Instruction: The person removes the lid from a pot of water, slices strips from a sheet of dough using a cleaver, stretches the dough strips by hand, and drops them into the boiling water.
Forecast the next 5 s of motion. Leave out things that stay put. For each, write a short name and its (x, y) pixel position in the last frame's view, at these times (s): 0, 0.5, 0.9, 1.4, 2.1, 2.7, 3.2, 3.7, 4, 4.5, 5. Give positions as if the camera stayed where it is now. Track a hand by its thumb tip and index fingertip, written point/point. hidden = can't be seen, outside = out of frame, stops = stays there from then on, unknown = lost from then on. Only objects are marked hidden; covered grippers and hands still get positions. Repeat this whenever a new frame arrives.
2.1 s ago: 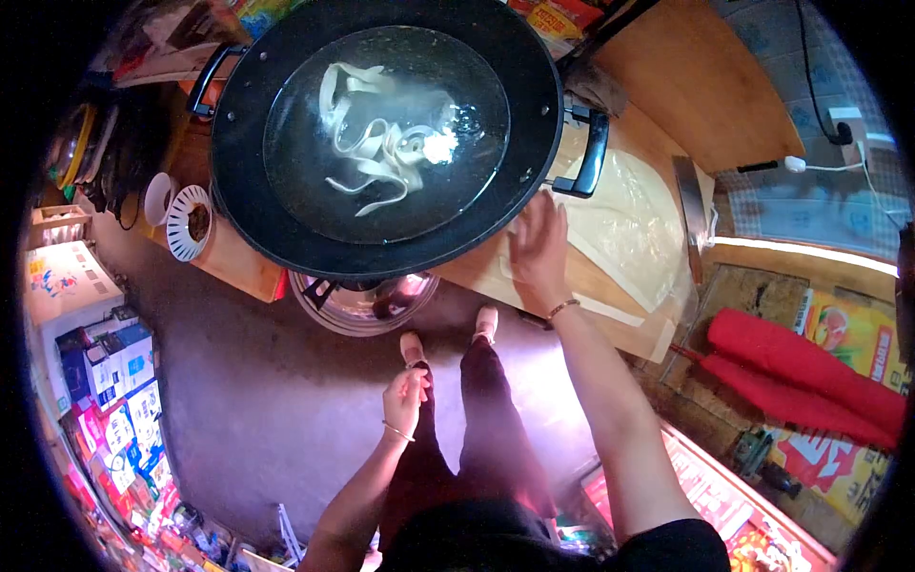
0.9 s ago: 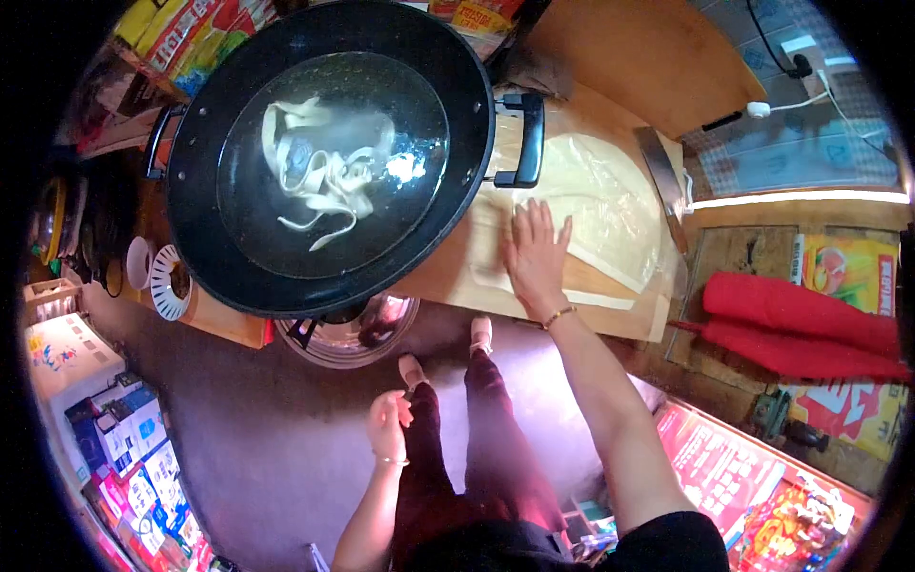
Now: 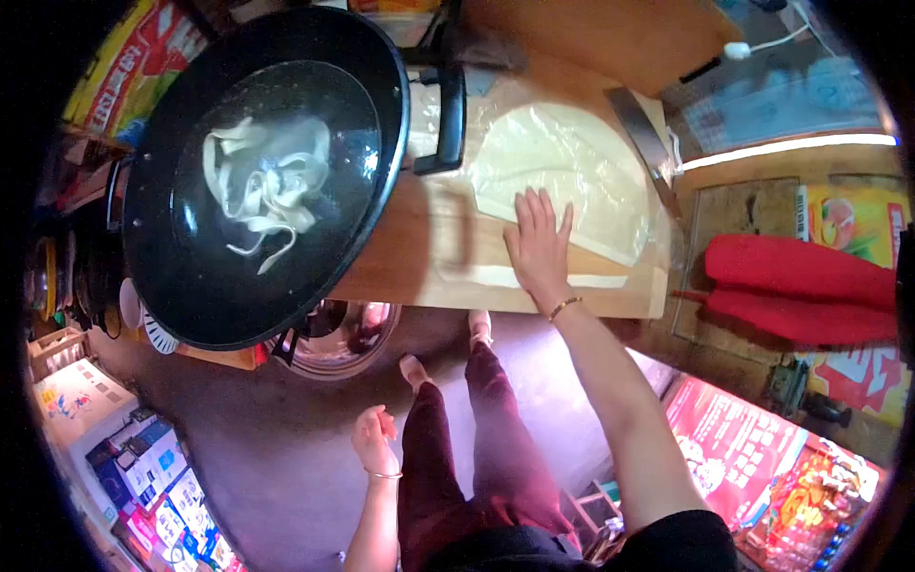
long white dough strip: (569, 280) (569, 280) (569, 280) (569, 280) (569, 280) (569, 280) (569, 280) (569, 280) (559, 278) (579, 297) (413, 267)
left hand: (372, 411)/(383, 410) (399, 435)/(412, 436) (408, 424)/(424, 424) (422, 407)/(436, 408) (433, 395)/(446, 398) (445, 390)/(458, 392) (438, 378)/(451, 379) (437, 277)/(415, 272) (455, 268)/(441, 271) (595, 297)/(582, 276) (370, 316)/(398, 299)
right hand: (509, 229)/(523, 197) (529, 241)/(545, 209) (545, 226)/(561, 198) (564, 236)/(580, 208) (591, 242)/(605, 215) (607, 241)/(623, 217) (626, 240)/(642, 218) (636, 292)/(643, 268) (632, 308)/(631, 284) (600, 334)/(593, 348) (395, 342)/(377, 347)

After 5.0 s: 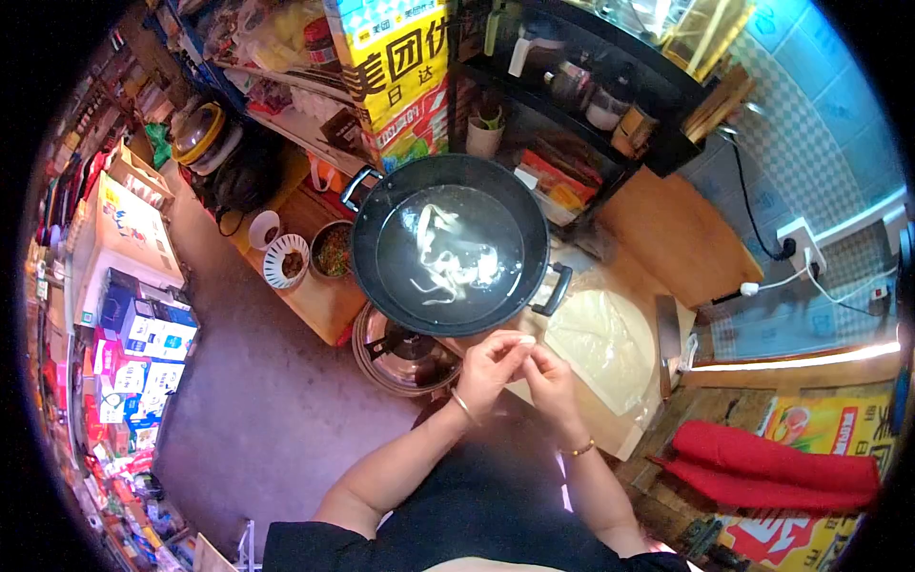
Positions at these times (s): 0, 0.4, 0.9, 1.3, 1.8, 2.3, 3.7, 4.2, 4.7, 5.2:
long white dough strip: (526, 342) (510, 324) (512, 319) (513, 316) (498, 314) (491, 297) (497, 294) (507, 290) (510, 302) (527, 322)
left hand: (523, 344)/(528, 344) (504, 320)/(511, 318) (500, 297)/(511, 299) (509, 304)/(514, 300) (472, 272)/(481, 269) (447, 261)/(451, 258) (454, 261)/(474, 263) (456, 234)/(473, 235) (482, 256)/(497, 258) (507, 287)/(530, 302)
right hand: (519, 354)/(511, 355) (505, 331)/(496, 330) (521, 328)/(511, 329) (514, 321)/(506, 324) (526, 335)/(520, 340) (522, 320)/(511, 319) (538, 317)/(526, 322) (548, 334)/(537, 337) (534, 334)/(527, 339) (535, 319)/(524, 324)

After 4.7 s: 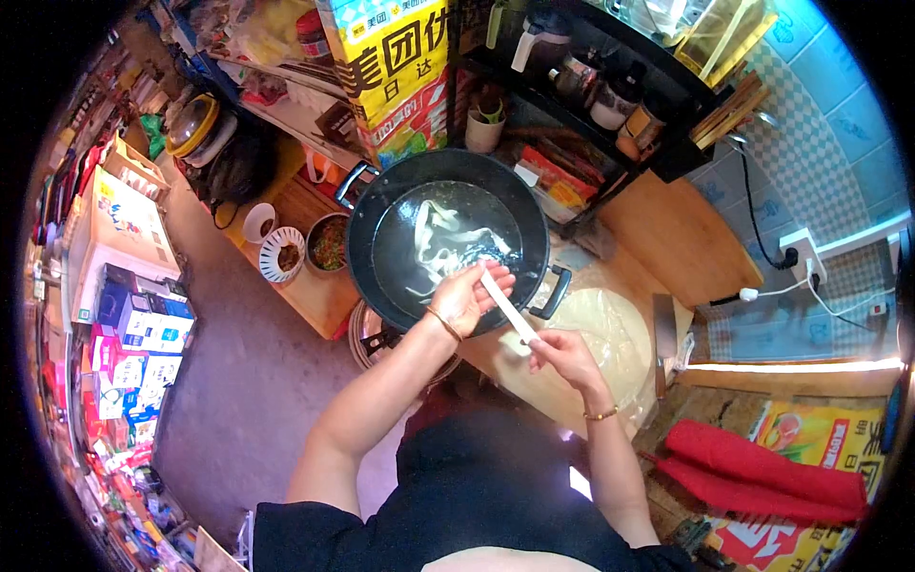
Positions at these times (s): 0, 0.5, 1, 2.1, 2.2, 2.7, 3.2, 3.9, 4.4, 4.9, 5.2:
long white dough strip: (508, 306) (525, 326) (515, 305) (502, 311) (500, 305) (498, 314) (500, 323) (497, 321) (500, 328) (506, 327) (494, 322)
left hand: (480, 261)/(495, 263) (505, 293)/(528, 308) (488, 273)/(513, 284) (462, 265)/(476, 264) (464, 265)/(483, 267) (460, 272)/(473, 267) (470, 284)/(482, 282) (455, 276)/(471, 273) (480, 295)/(494, 295) (483, 298)/(509, 313) (464, 284)/(477, 284)

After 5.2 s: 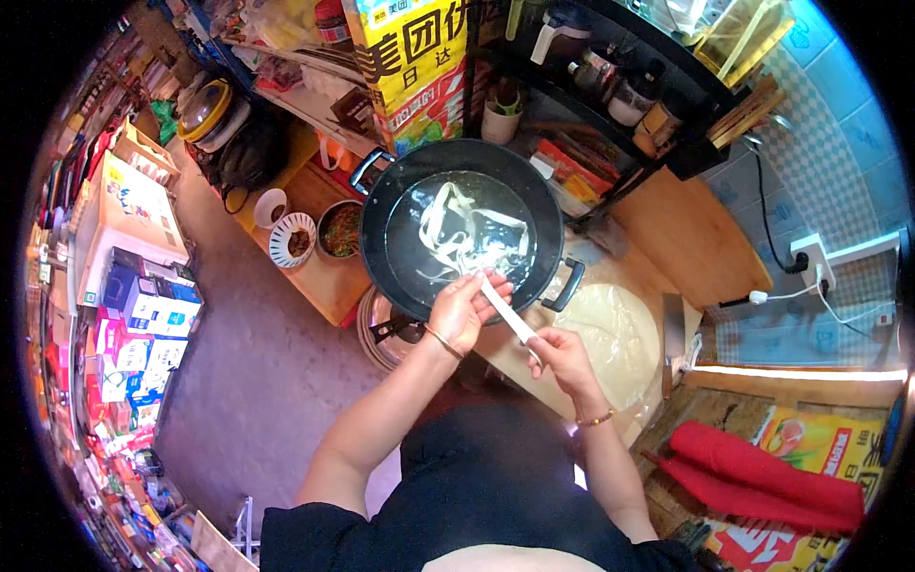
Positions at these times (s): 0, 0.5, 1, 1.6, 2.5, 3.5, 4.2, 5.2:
steel cleaver with wooden handle: (673, 335) (673, 335) (673, 335) (673, 335) (673, 335) (673, 335) (686, 328) (587, 343)
left hand: (478, 272)/(491, 272) (494, 291)/(508, 291) (475, 278)/(500, 284) (461, 271)/(484, 274) (491, 299)/(513, 303) (400, 271)/(409, 271) (629, 337)/(636, 320) (552, 327)/(547, 327)
right hand: (530, 338)/(522, 341) (523, 337)/(514, 342) (527, 334)/(516, 337) (526, 334)/(523, 340) (513, 323)/(504, 325) (623, 339)/(627, 329) (684, 364)/(691, 352) (610, 368)/(611, 368)

